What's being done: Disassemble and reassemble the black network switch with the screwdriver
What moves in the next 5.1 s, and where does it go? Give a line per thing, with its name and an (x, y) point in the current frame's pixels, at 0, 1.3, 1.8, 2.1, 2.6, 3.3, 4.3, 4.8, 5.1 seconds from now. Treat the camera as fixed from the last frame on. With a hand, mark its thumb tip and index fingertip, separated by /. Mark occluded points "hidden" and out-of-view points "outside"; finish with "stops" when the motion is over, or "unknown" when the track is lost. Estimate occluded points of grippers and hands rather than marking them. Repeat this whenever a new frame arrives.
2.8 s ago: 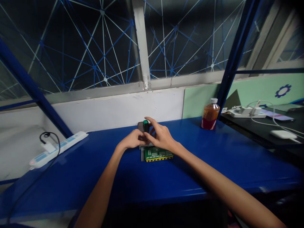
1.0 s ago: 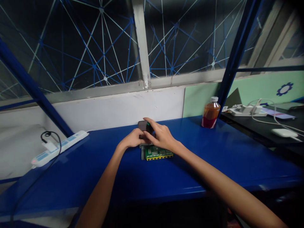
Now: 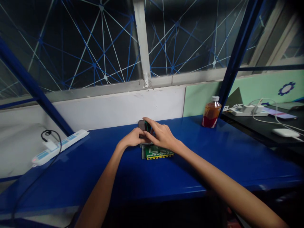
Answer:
left hand: (149, 142)/(149, 143) (148, 141)/(145, 143) (148, 142)/(146, 144) (148, 142)/(144, 142) (147, 142)/(146, 144) (147, 141)/(142, 144) (149, 141)/(147, 145) stops

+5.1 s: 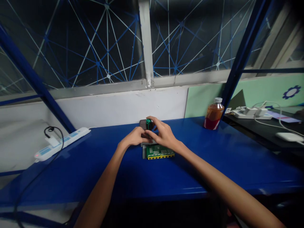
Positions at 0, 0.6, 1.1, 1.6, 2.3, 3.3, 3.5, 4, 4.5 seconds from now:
green and black screwdriver: (149, 127) (181, 115) (182, 132) (182, 133) (185, 131) stops
black network switch base with circuit board: (159, 151) (159, 151) (159, 152) (160, 151) (161, 149) (156, 143) (155, 143) (156, 143) (154, 141)
left hand: (151, 142)/(149, 143) (156, 141)/(157, 139) (155, 150)/(153, 144) (161, 162)/(161, 146) (161, 156)/(160, 149) (145, 139)/(145, 137) (141, 148)/(140, 145) (143, 146)/(141, 147) (142, 142)/(139, 147)
right hand: (149, 131)/(147, 119) (175, 115)/(179, 101) (180, 134)/(180, 126) (179, 133)/(183, 127) (184, 135)/(185, 124) (170, 144)/(169, 144) (170, 143)/(169, 143) (168, 142)/(174, 145) (167, 138)/(171, 142)

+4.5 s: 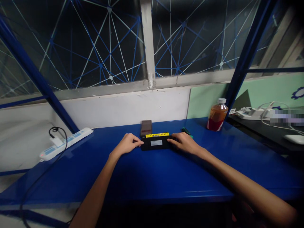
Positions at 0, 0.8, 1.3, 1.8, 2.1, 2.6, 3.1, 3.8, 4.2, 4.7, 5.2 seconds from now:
left hand: (144, 143)/(141, 147) (145, 143)/(139, 150) (144, 150)/(143, 140) (144, 152)/(144, 139) (145, 152)/(145, 139) (145, 151)/(144, 139) (146, 151)/(145, 140) (146, 151)/(145, 140) (147, 151)/(145, 140) stops
right hand: (169, 139)/(174, 143) (166, 141)/(166, 135) (168, 149)/(168, 135) (167, 152)/(166, 136) (166, 150)/(166, 136) (167, 149)/(166, 134) (168, 149)/(167, 135) (169, 148)/(167, 134) stops

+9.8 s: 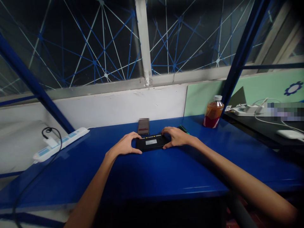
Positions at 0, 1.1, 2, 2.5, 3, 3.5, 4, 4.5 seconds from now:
left hand: (141, 152)/(142, 139) (142, 152)/(144, 139) (142, 151)/(144, 139) (142, 151)/(144, 139) (143, 151)/(145, 139) (149, 149)/(148, 137) stops

